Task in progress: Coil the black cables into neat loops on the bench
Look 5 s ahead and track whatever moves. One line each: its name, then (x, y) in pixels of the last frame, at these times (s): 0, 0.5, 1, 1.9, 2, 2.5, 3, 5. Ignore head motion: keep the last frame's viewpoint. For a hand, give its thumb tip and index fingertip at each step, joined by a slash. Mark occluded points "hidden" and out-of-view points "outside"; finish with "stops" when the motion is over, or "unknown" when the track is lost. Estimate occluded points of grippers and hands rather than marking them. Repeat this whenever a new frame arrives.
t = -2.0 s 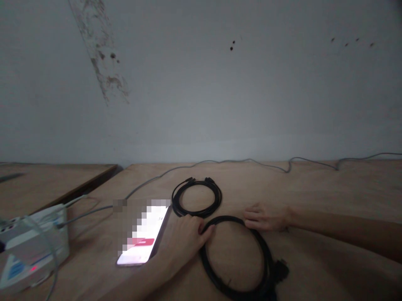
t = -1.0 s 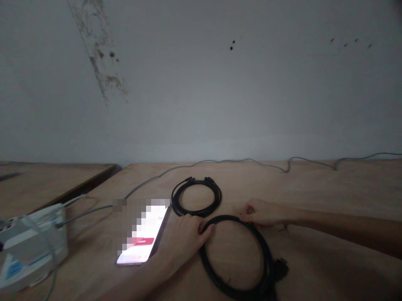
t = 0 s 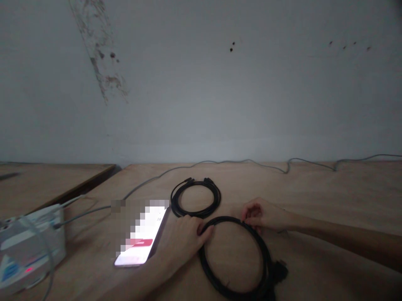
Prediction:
right hand: (241, 221)/(242, 223) (242, 231)/(240, 226) (244, 225)/(241, 224) (246, 221)/(243, 225) (245, 223)/(242, 225) (241, 219)/(239, 217) (243, 223)/(237, 223) (247, 235)/(259, 233)

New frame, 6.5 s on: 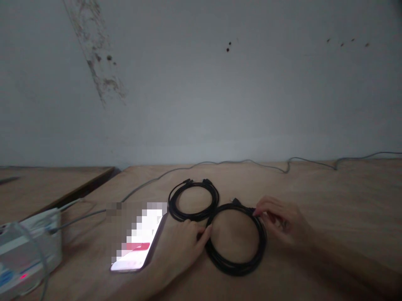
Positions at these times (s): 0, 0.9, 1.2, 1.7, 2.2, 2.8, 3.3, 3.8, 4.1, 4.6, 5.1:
coiled black power cable: (236, 237) (240, 226) (242, 217) (242, 211) (241, 207) (242, 206) (242, 202) stops
coiled black data cable: (194, 200) (194, 200) (195, 200) (195, 203) (195, 207) (207, 213) (216, 239) (220, 241) (226, 248) (233, 250) (243, 265)
left hand: (211, 224)/(202, 249) (201, 221)/(203, 213) (196, 219)/(202, 212) (197, 216)/(200, 214) (205, 224)/(203, 225) (206, 234)/(214, 233) (214, 241)/(215, 247) (202, 218)/(201, 205) (202, 226)/(209, 212) (204, 230)/(211, 213) (214, 233)/(214, 231)
right hand: (265, 216)/(255, 219) (258, 257)/(248, 253) (259, 250)/(251, 239) (257, 239)/(250, 230) (249, 229)/(253, 222) (250, 225)/(254, 219) (258, 223)/(255, 217) (249, 234)/(244, 219) (252, 233)/(245, 219) (256, 231)/(248, 218) (255, 239)/(249, 231)

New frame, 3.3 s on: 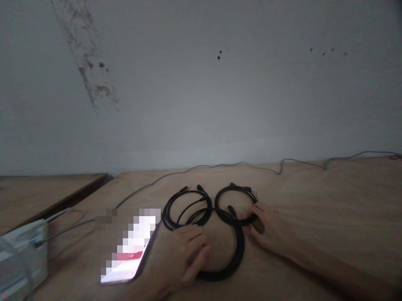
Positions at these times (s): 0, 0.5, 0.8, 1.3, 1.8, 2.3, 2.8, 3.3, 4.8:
coiled black data cable: (209, 243) (215, 246) (220, 253) (228, 254) (236, 269) (236, 270) (240, 273) (240, 271) (236, 276)
black twist tie: (276, 218) (276, 218) (276, 218) (276, 218) (276, 218) (276, 218) (276, 218) (276, 222) (264, 225)
left hand: (208, 246)/(209, 253) (197, 224)/(196, 210) (197, 232)/(204, 217) (198, 235)/(205, 217) (208, 238)/(208, 236) (208, 243)/(203, 244) (209, 239)/(205, 244) (215, 244)/(225, 234) (209, 243)/(212, 229)
right hand: (253, 226)/(249, 219) (243, 238)/(238, 222) (246, 236)/(239, 222) (251, 234)/(243, 221) (249, 242)/(243, 234) (254, 244)/(243, 238) (246, 234)/(240, 233) (270, 212)/(265, 218) (261, 215)/(261, 213)

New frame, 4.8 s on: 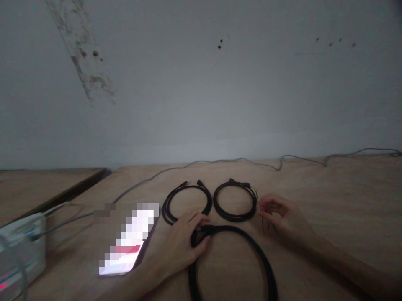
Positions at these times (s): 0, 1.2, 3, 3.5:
black twist tie: (262, 221) (253, 223) hidden (238, 230)
left hand: (206, 238)/(209, 225) (204, 243)/(214, 227) (209, 240)/(214, 231) (209, 241)/(214, 232)

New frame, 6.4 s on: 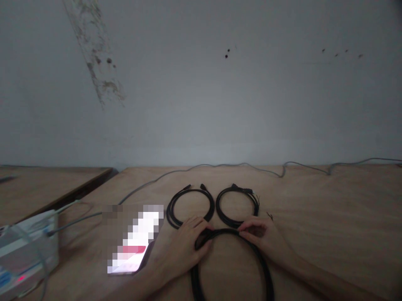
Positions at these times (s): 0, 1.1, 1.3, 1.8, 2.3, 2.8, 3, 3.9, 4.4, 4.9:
right hand: (240, 233)/(239, 233) (241, 236)/(236, 234) (240, 234)/(237, 235) (241, 232)/(236, 236) (245, 239)/(236, 237) (242, 235)/(234, 234) (241, 233)/(234, 232) (240, 228)/(233, 225) (238, 235)/(228, 223) (240, 232)/(232, 223)

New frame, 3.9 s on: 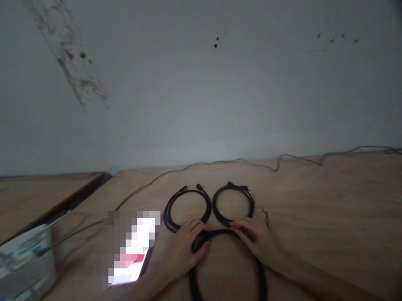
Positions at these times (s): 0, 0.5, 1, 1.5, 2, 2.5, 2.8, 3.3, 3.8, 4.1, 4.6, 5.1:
coiled black data cable: (228, 273) (230, 274) (229, 272) (229, 268) (228, 265) (229, 272) (230, 275) (230, 275) (230, 274) (231, 275) (230, 273) (231, 271)
left hand: (207, 243)/(212, 234) (209, 244)/(214, 234) (208, 243)/(213, 234) (208, 243)/(211, 233) (207, 242)/(211, 234) (209, 242)/(213, 233) (211, 242)/(214, 234) (212, 232)/(214, 233) stops
right hand: (237, 229)/(230, 227) (235, 235)/(225, 224) (237, 232)/(229, 224) (239, 233)/(238, 234) (238, 230)/(235, 227) (237, 229)/(232, 229) (237, 228)/(231, 228) (237, 230)/(232, 225) (236, 229)/(234, 231) (236, 228)/(235, 234) (236, 233)/(233, 237) (241, 236)/(237, 241)

